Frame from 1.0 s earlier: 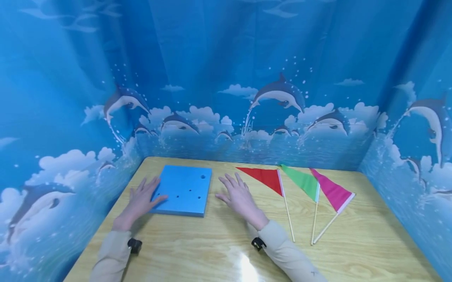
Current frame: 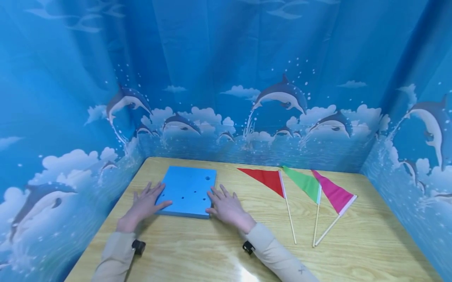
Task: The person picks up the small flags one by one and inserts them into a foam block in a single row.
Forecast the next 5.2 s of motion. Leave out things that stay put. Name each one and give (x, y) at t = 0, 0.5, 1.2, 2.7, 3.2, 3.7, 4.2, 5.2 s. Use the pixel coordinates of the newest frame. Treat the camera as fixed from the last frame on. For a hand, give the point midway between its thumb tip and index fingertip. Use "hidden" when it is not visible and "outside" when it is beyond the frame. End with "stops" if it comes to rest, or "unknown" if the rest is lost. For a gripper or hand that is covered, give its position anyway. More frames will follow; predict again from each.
blue foam block: (186, 191) (194, 191) (209, 192) (242, 200) (250, 202) stops
left hand: (167, 193) (174, 194) (187, 197) (222, 205) unknown

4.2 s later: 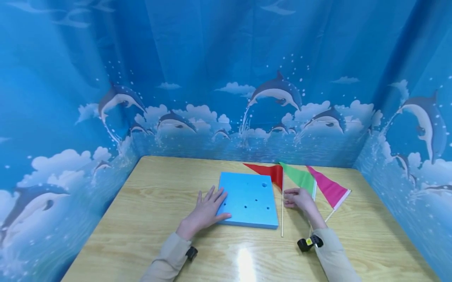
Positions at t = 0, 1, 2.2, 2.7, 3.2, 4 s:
red flag on a stick: (276, 175) (271, 173) (276, 157) (262, 149) (237, 142) (224, 151)
right hand: (284, 195) (285, 201) (281, 177) (263, 170) (236, 165) (226, 173)

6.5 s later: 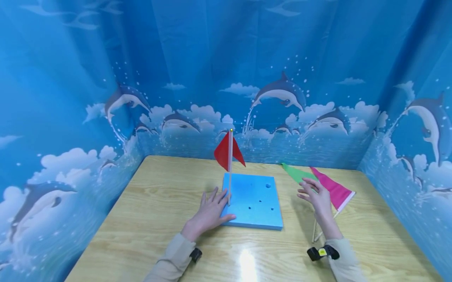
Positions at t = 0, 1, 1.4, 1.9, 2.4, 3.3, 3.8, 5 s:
green flag on a stick: (304, 176) (309, 184) (300, 184) (301, 180) (294, 164) (271, 145) (256, 148) (249, 157)
right hand: (303, 180) (318, 206) (316, 209) (315, 204) (304, 189) (270, 172) (255, 173) (250, 181)

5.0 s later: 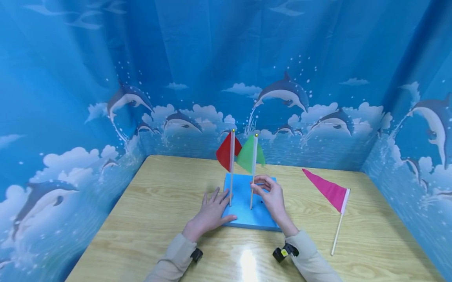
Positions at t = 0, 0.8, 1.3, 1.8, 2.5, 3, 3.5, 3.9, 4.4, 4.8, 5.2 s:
pink flag on a stick: (336, 194) (336, 194) (336, 194) (336, 194) (337, 194) (333, 193) (316, 191) (314, 189) (316, 170) (302, 157) (294, 147)
right hand: (251, 182) (265, 178) (308, 183) (336, 205) (343, 219) (337, 219) (336, 220) (333, 216) (324, 200) (305, 185) (291, 176)

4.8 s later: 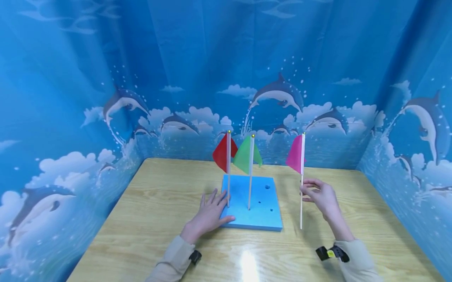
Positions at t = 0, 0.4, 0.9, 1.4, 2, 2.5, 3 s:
pink flag on a stick: (297, 157) (289, 147) (276, 150) (273, 154) (274, 158) stops
right hand: (301, 184) (287, 175) (275, 178) (274, 181) stops

